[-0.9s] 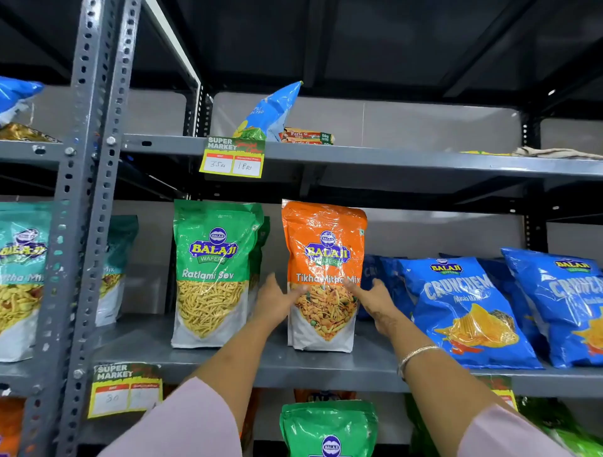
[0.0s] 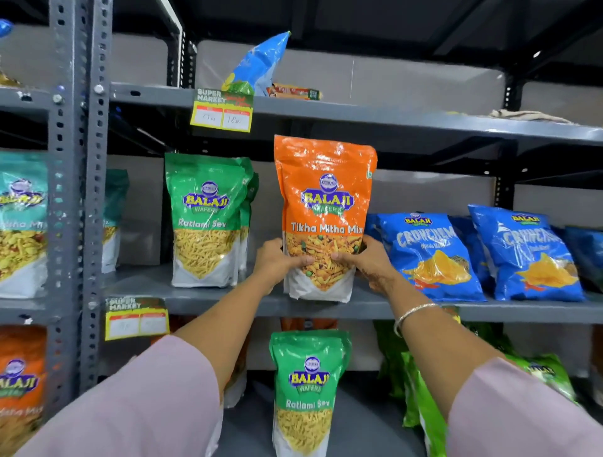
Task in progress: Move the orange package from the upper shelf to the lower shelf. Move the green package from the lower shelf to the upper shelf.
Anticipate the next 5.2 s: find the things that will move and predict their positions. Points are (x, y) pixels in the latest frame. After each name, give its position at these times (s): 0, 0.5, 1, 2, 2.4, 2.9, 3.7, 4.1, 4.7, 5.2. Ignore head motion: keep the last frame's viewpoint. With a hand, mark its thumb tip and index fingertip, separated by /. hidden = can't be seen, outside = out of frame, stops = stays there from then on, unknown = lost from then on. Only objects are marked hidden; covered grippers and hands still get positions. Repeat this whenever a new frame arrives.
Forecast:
orange Tikha Mitha Mix pouch: (323, 219) (348, 276) (359, 397) (373, 384) stops
green Ratlami Sev pouch: (307, 394) (307, 394) (307, 394) (307, 394) (307, 394) (300, 385) (271, 383) (268, 294) (307, 206) (316, 227)
left hand: (316, 260)/(298, 250) (342, 330)/(321, 315) (357, 456)/(334, 427) (371, 429)/(351, 408) outside (292, 434)/(276, 415) (259, 442)/(244, 414) (255, 356)/(241, 339) (295, 243)/(281, 238) (309, 257)/(295, 250)
right hand: (328, 257)/(342, 243) (363, 323)/(368, 302) (380, 455)/(382, 419) (388, 426)/(392, 409) (335, 437)/(347, 439) (304, 437)/(316, 411) (281, 441)/(291, 396) (276, 352)/(282, 320) (316, 242)/(321, 231) (322, 255)/(326, 248)

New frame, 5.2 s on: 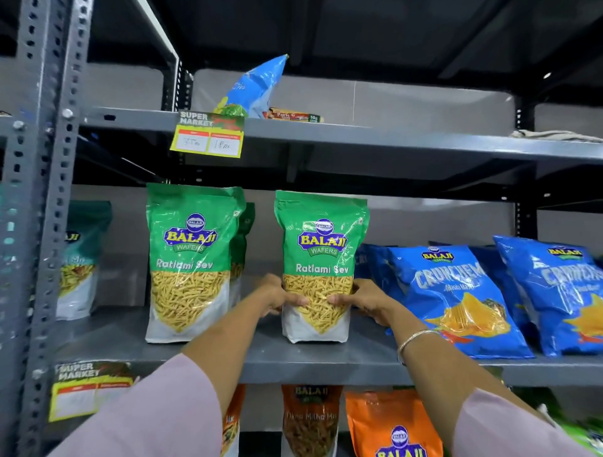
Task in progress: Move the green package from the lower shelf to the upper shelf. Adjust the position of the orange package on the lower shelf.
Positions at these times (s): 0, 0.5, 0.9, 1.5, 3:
orange Tikha Mitha Mix pouch: (396, 438) (396, 438) (396, 438) outside outside
left hand: (311, 304)/(295, 293) (308, 292)/(286, 282) (318, 429)/(308, 395) outside outside
right hand: (327, 302)/(332, 291) (342, 282)/(354, 283) (369, 433)/(370, 454) outside outside

